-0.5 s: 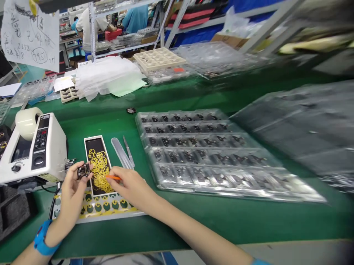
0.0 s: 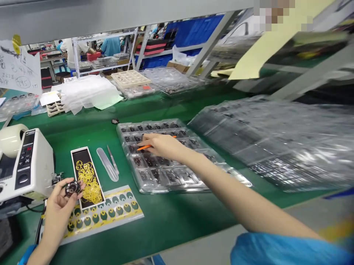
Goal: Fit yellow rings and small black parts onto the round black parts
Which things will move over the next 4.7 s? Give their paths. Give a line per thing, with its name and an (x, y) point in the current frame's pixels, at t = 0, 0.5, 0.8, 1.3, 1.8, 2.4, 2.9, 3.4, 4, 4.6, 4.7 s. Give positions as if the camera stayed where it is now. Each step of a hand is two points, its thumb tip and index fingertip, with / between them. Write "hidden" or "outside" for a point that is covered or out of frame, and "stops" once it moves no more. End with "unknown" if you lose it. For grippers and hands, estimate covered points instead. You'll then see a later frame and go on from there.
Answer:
orange stick tool: (147, 147) (143, 144) (109, 174) (103, 182) (100, 187) (98, 186) (108, 210) (100, 202) (100, 204) (104, 196) (104, 204)
round black part: (72, 188) (77, 188) (81, 188) (86, 191) (85, 192) (85, 194) (82, 194) (85, 196) (84, 197) (79, 199) (80, 200)
small black part with silver disc: hidden hidden (90, 183) (87, 191) (86, 192) hidden hidden hidden hidden hidden hidden
left hand: (78, 188)/(73, 180) (78, 189)/(77, 179) (83, 194)/(82, 178) (89, 199)/(88, 180) (89, 197)/(87, 183) (87, 192)/(86, 187) (87, 192)/(81, 196) (91, 197)/(89, 186) (88, 200)/(88, 188) (86, 193)/(81, 195) (88, 197)/(83, 198)
right hand: (149, 146)/(139, 147) (138, 145)/(133, 149) (93, 178)/(93, 183) (89, 187)/(92, 194) (90, 187)/(91, 194) (88, 188)/(92, 195) (92, 201)/(86, 203) (92, 193)/(85, 193) (92, 195)/(83, 195) (92, 192)/(90, 195) (91, 197)/(89, 201)

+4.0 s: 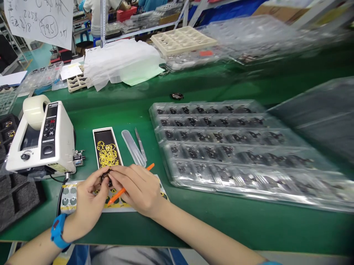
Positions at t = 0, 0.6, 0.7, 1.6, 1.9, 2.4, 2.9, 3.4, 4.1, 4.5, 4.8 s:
orange stick tool: (126, 188) (130, 180) (130, 188) (128, 181) (133, 177) (144, 170) (143, 173) (137, 167) (136, 172) (134, 172) (132, 172)
round black part: (106, 177) (101, 178) (102, 179) (103, 176) (102, 173) (115, 167) (116, 169) (116, 173) (116, 177) (115, 177) (114, 173)
left hand: (110, 180)/(110, 169) (109, 173)/(103, 174) (111, 178)/(104, 177) (110, 175)/(106, 180) (101, 172)/(106, 173) (53, 182)/(64, 178) (34, 187)/(40, 197) (102, 178)/(96, 197) (115, 178)/(106, 194) (111, 177)/(105, 192) (106, 174)/(96, 186)
right hand: (116, 177)/(106, 175) (116, 173)/(113, 176) (114, 178)/(112, 182) (111, 174)/(124, 188) (110, 171)/(121, 187) (120, 169)/(127, 182) (122, 173)/(126, 183) (126, 170)/(126, 177) (126, 174)/(129, 183) (124, 175)/(127, 185) (123, 172)/(126, 184)

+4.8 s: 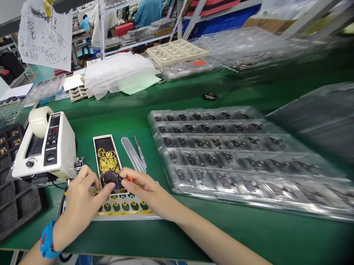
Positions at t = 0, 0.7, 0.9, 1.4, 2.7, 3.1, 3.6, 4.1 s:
orange stick tool: (130, 179) (133, 192) (148, 186) (120, 115) (139, 173) (138, 187) (139, 187) (127, 192)
round black part: (113, 180) (110, 212) (130, 212) (117, 123) (147, 111) stops
round black part: hidden hidden hidden hidden (98, 165) (96, 165) (104, 170) (103, 171)
left hand: (106, 181)/(96, 192) (137, 241)/(135, 197) (101, 226)/(100, 188) (17, 158)/(15, 162) (99, 168)/(96, 158) (95, 171)/(93, 154) (102, 174)/(101, 157) (103, 172)/(103, 159)
right hand: (120, 178)/(125, 190) (122, 203)/(120, 210) (131, 194)/(122, 199) (115, 119)/(118, 123) (129, 171)/(123, 175) (131, 187)/(116, 188) (128, 184)/(116, 178) (124, 191)/(113, 189)

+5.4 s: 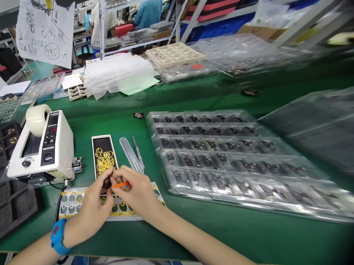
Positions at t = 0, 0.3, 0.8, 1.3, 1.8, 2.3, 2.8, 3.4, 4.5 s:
orange stick tool: (121, 185) (133, 180) (196, 152) (190, 144) (133, 197) (133, 171) (138, 172) (134, 174) (127, 174)
round black part: (107, 183) (94, 168) (91, 167) (100, 172) (109, 178) (97, 169) (110, 178) (113, 181) (110, 182)
small black part with silver disc: hidden hidden hidden (172, 155) (112, 186) (109, 176) (114, 177) (114, 182) (110, 183)
left hand: (108, 189)/(114, 170) (100, 177)/(98, 160) (94, 170)/(91, 157) (106, 178)/(105, 165) (116, 184)/(107, 196) (107, 176)/(103, 184) (110, 185)/(112, 165) (113, 190)/(118, 169) (115, 180)/(113, 173)
right hand: (116, 180)/(115, 187) (118, 182)/(122, 188) (193, 154)/(191, 156) (173, 155)/(179, 159) (118, 191)/(119, 198) (117, 176)/(114, 175) (117, 174)/(119, 181) (114, 179)/(118, 185) (112, 179)/(118, 184)

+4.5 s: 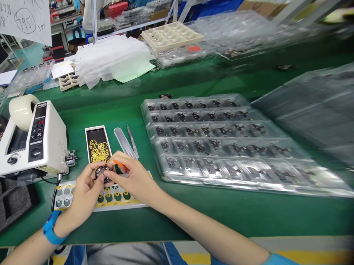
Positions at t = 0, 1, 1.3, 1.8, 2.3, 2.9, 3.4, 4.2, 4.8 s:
orange stick tool: (121, 165) (122, 168) (116, 181) (125, 191) (137, 183) (129, 167) (122, 169) (122, 166) (125, 172)
left hand: (108, 173)/(106, 164) (107, 173)/(106, 166) (105, 173)/(102, 159) (103, 176)/(101, 157) (102, 174)/(100, 156) (107, 179)/(108, 159) (108, 174)/(109, 161) (107, 171)/(107, 162) (106, 176)/(104, 157)
right hand: (106, 171)/(111, 175) (108, 171)/(110, 175) (110, 170)/(104, 170) (111, 179)/(107, 184) (114, 173)/(114, 179) (112, 170)/(113, 176) (111, 169)/(111, 174) (108, 169)/(109, 172) (110, 168)/(107, 172)

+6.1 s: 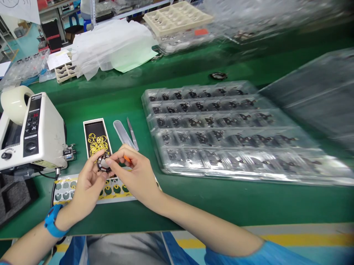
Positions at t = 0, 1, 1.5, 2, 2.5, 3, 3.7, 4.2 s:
orange stick tool: (127, 159) (120, 161) (118, 159) (126, 179) (124, 179) (123, 178) (122, 182) (124, 174)
round black part: (104, 163) (102, 164) (103, 164) (99, 167) (101, 169) (101, 170) (98, 175) (97, 173)
left hand: (108, 170)/(105, 151) (103, 164)/(101, 156) (105, 167)/(107, 163) (106, 165)/(99, 163) (105, 171)/(105, 162) (103, 173)/(104, 162) (104, 172)/(99, 171) (105, 174)/(100, 174)
right hand: (109, 159)/(111, 166) (105, 162)/(106, 163) (109, 162)/(112, 168) (109, 167)/(104, 167) (108, 168)/(103, 168) (108, 168)/(103, 169) (107, 171)/(105, 174) (107, 170)/(119, 181)

